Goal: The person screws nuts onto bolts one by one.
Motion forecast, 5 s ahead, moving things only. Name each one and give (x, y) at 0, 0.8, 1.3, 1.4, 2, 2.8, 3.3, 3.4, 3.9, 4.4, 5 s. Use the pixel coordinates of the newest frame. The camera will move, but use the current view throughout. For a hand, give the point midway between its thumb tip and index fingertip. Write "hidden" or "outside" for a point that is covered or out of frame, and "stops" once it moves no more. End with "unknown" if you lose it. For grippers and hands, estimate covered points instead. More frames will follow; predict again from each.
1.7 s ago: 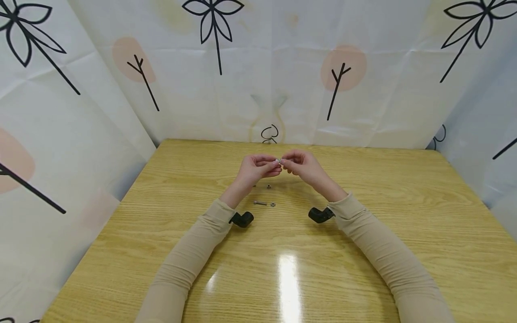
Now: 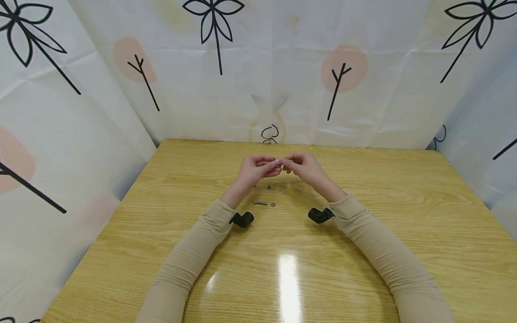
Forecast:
right hand: (279, 161) (279, 162) (279, 162) (279, 162) (278, 161) (279, 161) (277, 162) (278, 162) (277, 163) (278, 163) (297, 162)

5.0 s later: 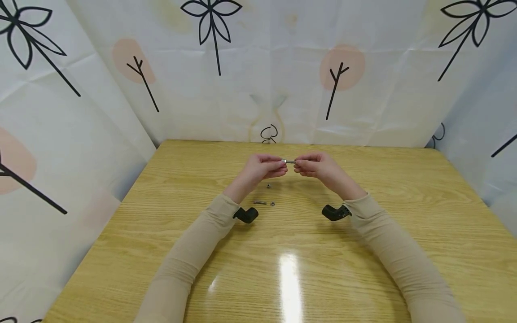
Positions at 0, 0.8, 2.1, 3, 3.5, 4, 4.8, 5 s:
large silver bolt: (290, 161) (297, 173) (297, 176) hidden hidden hidden hidden hidden
large silver hex nut: (285, 161) (292, 173) (292, 175) hidden hidden hidden hidden hidden
left hand: (282, 161) (290, 173) (291, 174) (253, 152) (243, 169) (246, 180) (247, 185) (247, 185)
right hand: (296, 161) (303, 173) (305, 175) (292, 164) (276, 174) (271, 183) (267, 187) (267, 187)

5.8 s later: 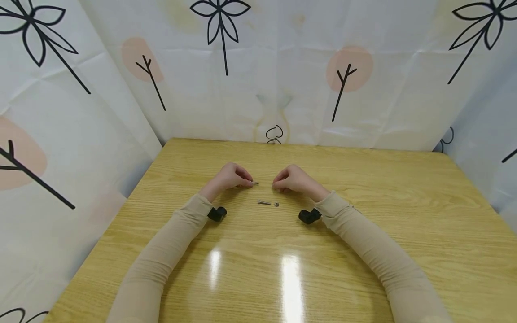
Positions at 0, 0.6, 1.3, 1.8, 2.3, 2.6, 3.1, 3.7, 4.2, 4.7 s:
thin silver bolt: (254, 183) (267, 163) (284, 155) (287, 158) (289, 160) stops
small silver hex nut: (274, 185) (278, 167) (290, 156) (291, 158) (293, 160) (292, 161) stops
left hand: (252, 183) (264, 163) (279, 156) (283, 157) (285, 159) stops
right hand: (272, 186) (276, 169) (290, 154) (292, 155) (294, 158) (293, 160) (294, 164) (294, 159) (294, 162) (295, 164)

